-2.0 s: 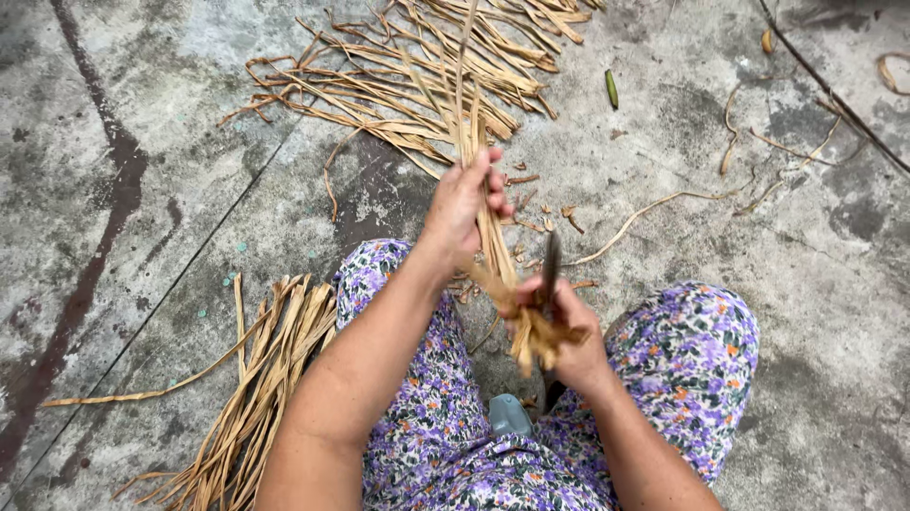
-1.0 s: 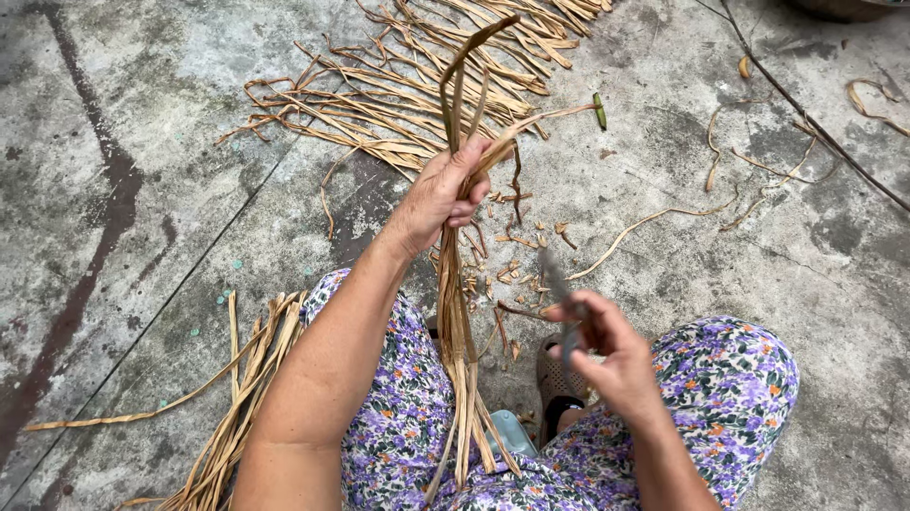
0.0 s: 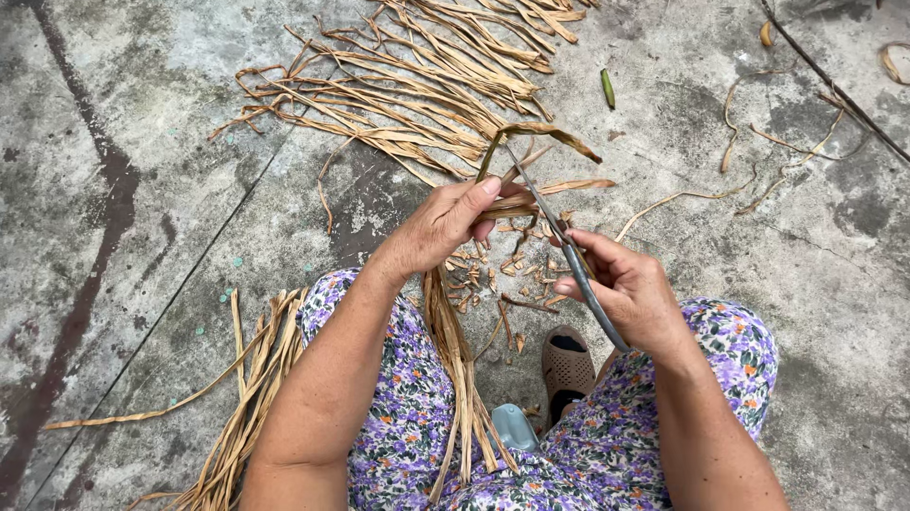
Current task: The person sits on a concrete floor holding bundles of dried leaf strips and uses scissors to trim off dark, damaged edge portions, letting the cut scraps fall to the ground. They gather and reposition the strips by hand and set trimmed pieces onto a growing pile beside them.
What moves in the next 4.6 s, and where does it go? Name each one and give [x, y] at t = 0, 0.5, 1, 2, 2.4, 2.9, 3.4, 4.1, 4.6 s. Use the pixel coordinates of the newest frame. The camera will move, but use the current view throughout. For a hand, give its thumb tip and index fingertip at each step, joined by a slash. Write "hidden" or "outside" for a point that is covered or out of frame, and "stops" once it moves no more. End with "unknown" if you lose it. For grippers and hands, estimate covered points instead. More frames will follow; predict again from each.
large metal scissors: [567, 248] [626, 230] [602, 229] [617, 229] [623, 228] [525, 291] [528, 248] [542, 233] [599, 221]
bundle of long narrow dried leaf strips: [438, 298] [435, 285] [443, 291] [442, 313] [442, 318] [439, 289] [437, 311] [431, 317] [423, 318]
left hand: [491, 181]/[517, 201] [459, 155]/[493, 170] [482, 172]/[515, 197] [504, 206]/[515, 232] [508, 222]/[504, 252] [407, 134]/[447, 156] [414, 156]/[452, 180] [439, 190]/[452, 193] [432, 196]/[439, 198]
right hand: [556, 286]/[561, 236] [597, 260]/[598, 229] [581, 253]/[575, 240] [583, 255]/[592, 238] [589, 253]/[598, 241] [530, 308]/[499, 301] [527, 260]/[500, 247] [517, 252]/[513, 221] [563, 235]/[574, 209]

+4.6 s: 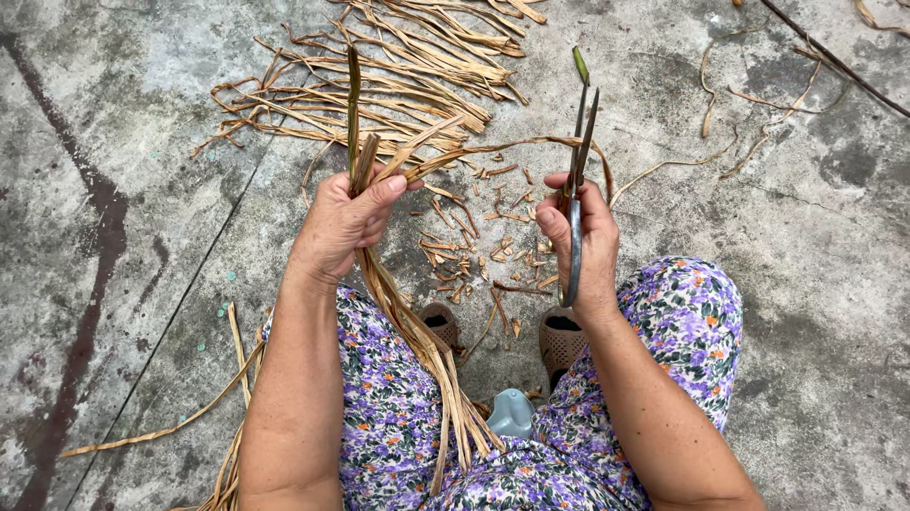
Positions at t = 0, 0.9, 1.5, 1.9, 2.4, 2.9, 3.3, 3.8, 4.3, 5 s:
large metal scissors: [573, 192] [483, 224] [739, 147] [664, 153] [696, 201] [716, 147] [630, 159] [624, 177] [720, 217] [768, 261]
bundle of long narrow dried leaf strips: [391, 301] [458, 255] [597, 212] [53, 373] [252, 412] [273, 380] [273, 380] [273, 380] hidden hidden
left hand: [401, 184]/[411, 186] [440, 137]/[458, 147] [566, 294]/[577, 296] [82, 343]/[79, 329] [285, 358]/[308, 367] [371, 241]/[359, 238] [445, 271]/[440, 266] [379, 260]/[372, 259] [384, 192]/[369, 169] [380, 156]/[375, 131]
right hand: [537, 210]/[549, 183] [448, 265]/[467, 213] [708, 128]/[705, 130] [680, 142]/[648, 153] [730, 173]/[699, 176] [712, 185]/[694, 176] [611, 183]/[606, 160] [614, 208]/[606, 175] [704, 253]/[698, 229] [749, 291]/[739, 268]

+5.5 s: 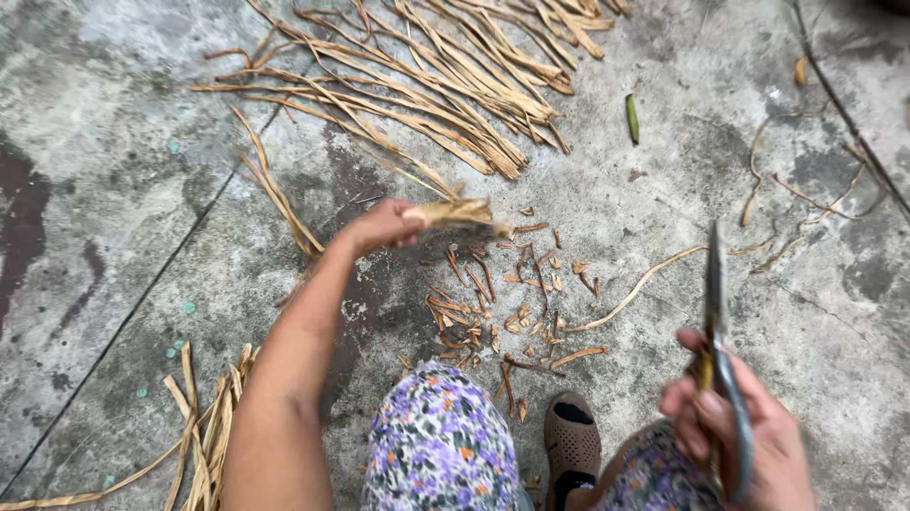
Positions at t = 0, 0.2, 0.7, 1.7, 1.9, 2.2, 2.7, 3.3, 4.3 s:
large metal scissors: [714, 348] [686, 332] [639, 306] [591, 350] [583, 343] [617, 338] [688, 337] [724, 362] [705, 369]
bundle of wide brown dried leaf strips: [398, 220] [398, 205] [574, 389] [550, 393] [545, 379] [547, 382] [503, 388] [558, 430] [571, 445]
left hand: [431, 226]/[436, 222] [427, 189]/[422, 175] [562, 408]/[558, 365] [581, 334]/[591, 312] [566, 320]/[571, 298] [563, 332]/[567, 315] [530, 322]/[525, 334] [584, 382]/[577, 361] [597, 399]/[588, 368]
right hand: [697, 396]/[688, 340] [669, 368]/[659, 319] [601, 343]/[609, 312] [557, 384]/[573, 336] [549, 371]/[568, 329] [568, 364]/[609, 324] [627, 368]/[665, 326] [650, 385]/[690, 340] [629, 386]/[669, 341]

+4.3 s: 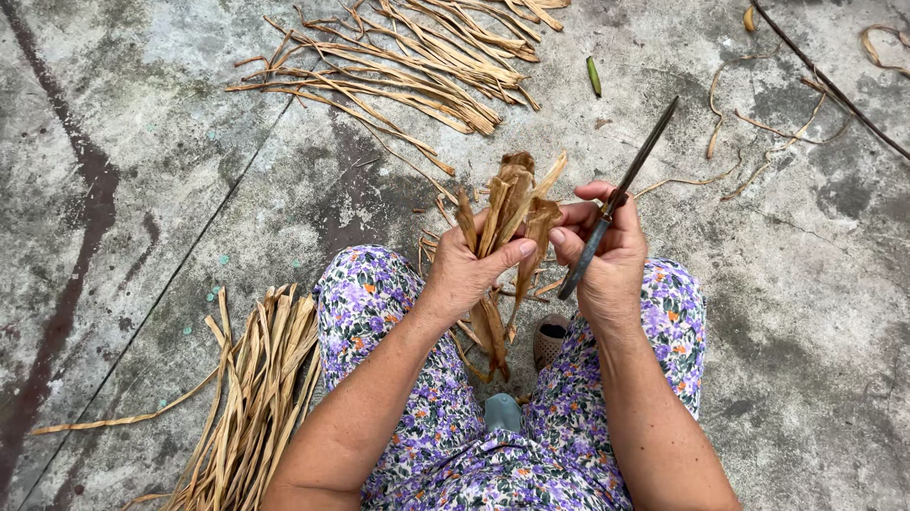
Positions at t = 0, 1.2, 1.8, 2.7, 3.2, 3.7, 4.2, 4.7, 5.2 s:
large metal scissors: [611, 206] [574, 232] [582, 219] [583, 224] [570, 232] [577, 223] [607, 220] [532, 248] [517, 246]
bundle of wide brown dried leaf strips: [495, 255] [490, 248] [492, 254] [472, 245] [478, 249] [479, 248] [490, 258] [454, 237] [457, 239]
left hand: [529, 244]/[524, 226] [520, 246]/[517, 231] [517, 246]/[505, 237] [495, 230]/[495, 222] [507, 237]/[510, 228] [508, 234]/[504, 228] [524, 249]/[522, 239] [482, 209]/[476, 199] [487, 213]/[482, 204]
right hand: [554, 230]/[583, 191] [530, 249]/[555, 212] [534, 243]/[559, 210] [524, 256]/[550, 219] [517, 256]/[547, 220] [521, 251]/[548, 218] [543, 232]/[576, 202] [489, 288]/[512, 226] [483, 298]/[505, 227]

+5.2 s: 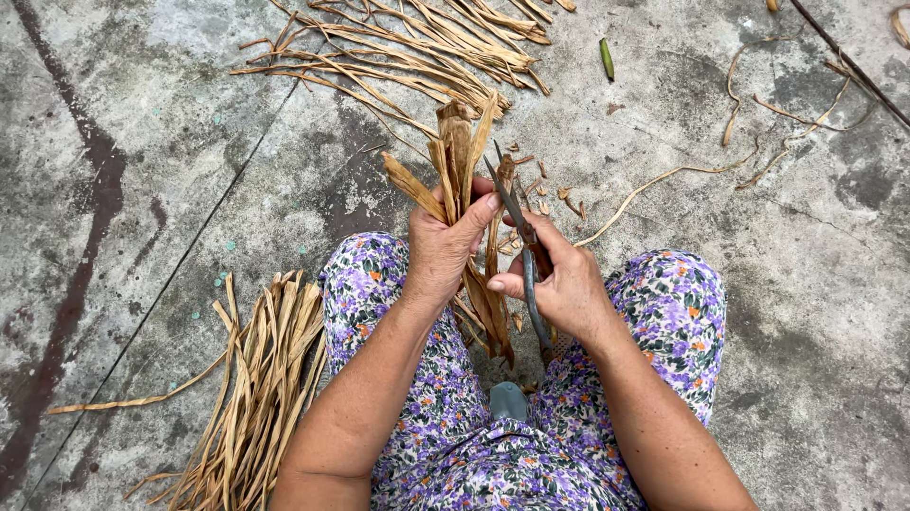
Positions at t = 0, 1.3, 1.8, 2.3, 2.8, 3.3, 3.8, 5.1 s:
large metal scissors: [525, 234] [556, 230] [591, 217] [605, 216] [619, 202] [563, 246] [576, 254] [662, 195]
bundle of wide brown dried leaf strips: [464, 227] [466, 231] [480, 232] [485, 239] [488, 240] [453, 232] [460, 241] [515, 257]
left hand: [494, 200]/[489, 191] [496, 205]/[495, 196] [509, 211]/[511, 203] [518, 221]/[509, 211] [523, 225]/[521, 215] [489, 208]/[485, 197] [505, 234]/[497, 212] [545, 252]/[550, 250]
right hand: [490, 287]/[512, 215] [517, 249]/[526, 231] [522, 243]/[550, 209] [538, 232]/[564, 198] [546, 226]/[569, 188] [543, 291]/[550, 233] [560, 288]/[558, 246] [590, 218]/[627, 180]

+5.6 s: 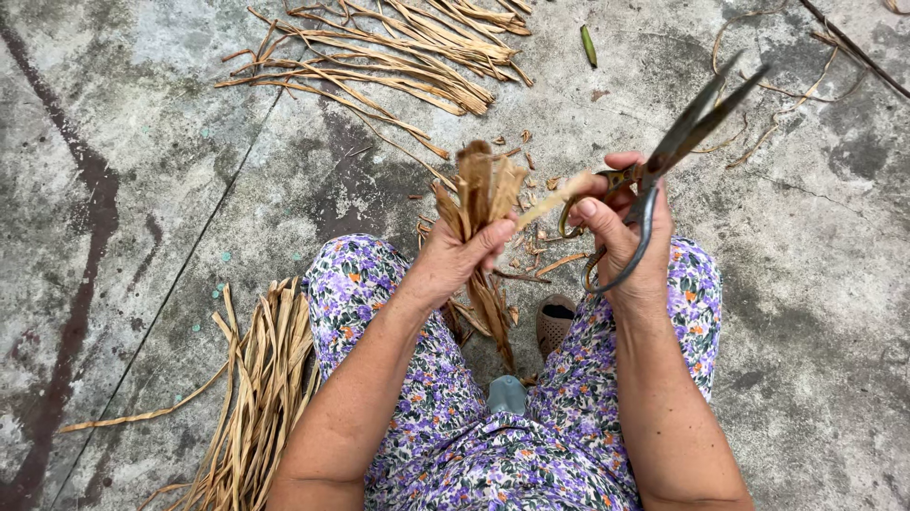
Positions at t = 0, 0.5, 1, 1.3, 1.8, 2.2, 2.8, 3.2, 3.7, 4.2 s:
large metal scissors: [648, 173] [600, 222] [585, 196] [616, 187] [559, 231] [576, 213] [621, 201] [585, 196] [607, 192] [586, 208]
bundle of wide brown dried leaf strips: [479, 238] [460, 233] [494, 249] [481, 245] [443, 236] [460, 239] [468, 256] [501, 258] [494, 259] [455, 230]
left hand: [509, 225]/[516, 226] [492, 214]/[501, 207] [520, 243]/[533, 234] [513, 235]/[518, 223] [480, 221]/[474, 205] [489, 224]/[495, 218] [504, 249]/[516, 245] [533, 257]/[540, 239] [519, 239]/[539, 232] [486, 211]/[489, 211]
right hand: [585, 203]/[614, 160] [546, 236]/[569, 199] [534, 219]/[553, 184] [559, 212]/[580, 176] [535, 272]/[539, 230] [546, 256]/[553, 214] [581, 222]/[595, 185] [531, 228]/[558, 186] [550, 220]/[574, 180] [548, 232]/[562, 191]

